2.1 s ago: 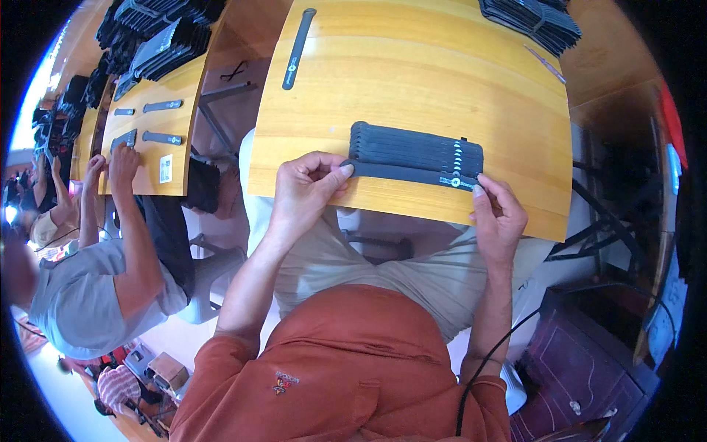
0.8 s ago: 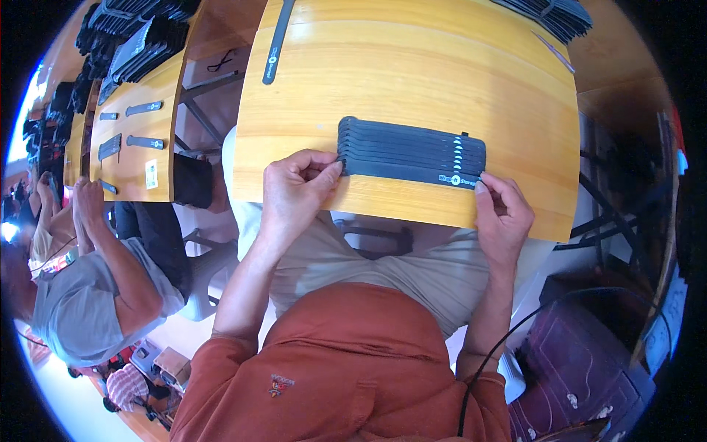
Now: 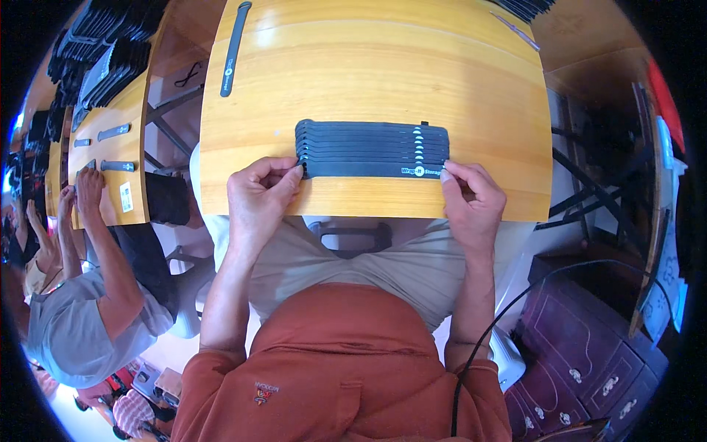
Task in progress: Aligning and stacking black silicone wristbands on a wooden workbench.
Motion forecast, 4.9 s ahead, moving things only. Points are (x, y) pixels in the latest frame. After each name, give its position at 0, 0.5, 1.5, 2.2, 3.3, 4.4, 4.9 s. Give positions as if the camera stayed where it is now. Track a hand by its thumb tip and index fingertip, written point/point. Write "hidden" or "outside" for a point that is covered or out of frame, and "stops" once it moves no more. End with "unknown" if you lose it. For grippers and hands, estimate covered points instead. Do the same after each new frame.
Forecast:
left hand: (297, 169)/(296, 166) (297, 169)/(295, 165) (298, 168)/(296, 165) (298, 167)/(296, 164) (298, 165)/(296, 161) (312, 192)/(311, 161) (258, 123)/(241, 96)
right hand: (446, 174)/(446, 167) (446, 175)/(445, 166) (446, 174)/(444, 166) (447, 172)/(444, 164) (363, 196)/(373, 170) (330, 210)/(336, 169) (397, 197)/(411, 162)

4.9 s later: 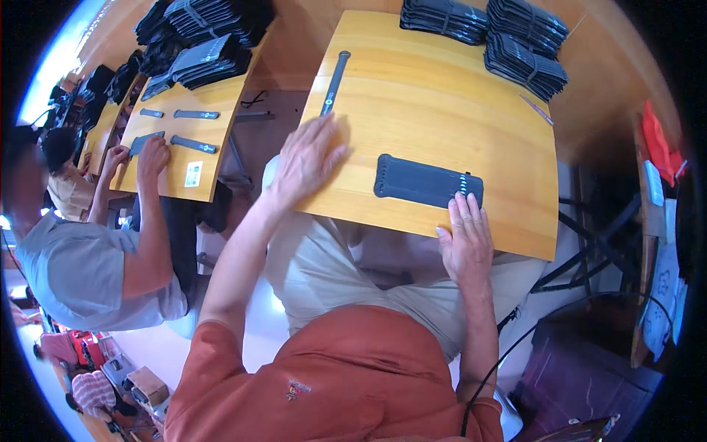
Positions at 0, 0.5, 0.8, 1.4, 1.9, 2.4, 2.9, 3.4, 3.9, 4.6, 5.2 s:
black wristband with logo: (335, 84) (326, 157) (330, 165) (369, 235) (419, 211) (426, 204) stops
left hand: (345, 148)/(335, 125) (338, 219)/(335, 196) (314, 224)/(316, 218) (317, 201)/(328, 202) (361, 199)/(362, 196) (369, 195)/(367, 195) stops
right hand: (438, 230)/(453, 202) (377, 242)/(386, 214) (348, 228)/(342, 211) (413, 270)/(414, 263) (472, 228)/(474, 219) (479, 216)/(480, 206) stops

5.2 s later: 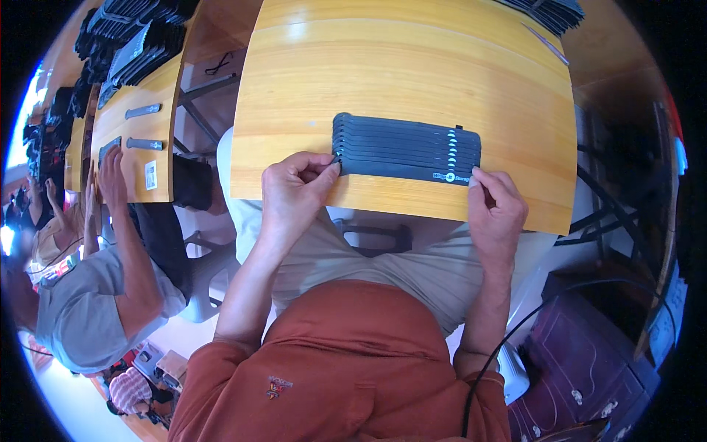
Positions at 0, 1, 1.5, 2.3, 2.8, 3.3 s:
left hand: (333, 166)/(330, 164) (333, 166)/(330, 158) (352, 177)/(347, 158) (357, 204)/(342, 148) (347, 156)/(328, 138) (348, 128)/(354, 131)
right hand: (476, 182)/(475, 172) (477, 181)/(474, 171) (476, 180)/(473, 170) (442, 200)/(457, 174) (443, 190)/(459, 173) (373, 172)/(384, 138)

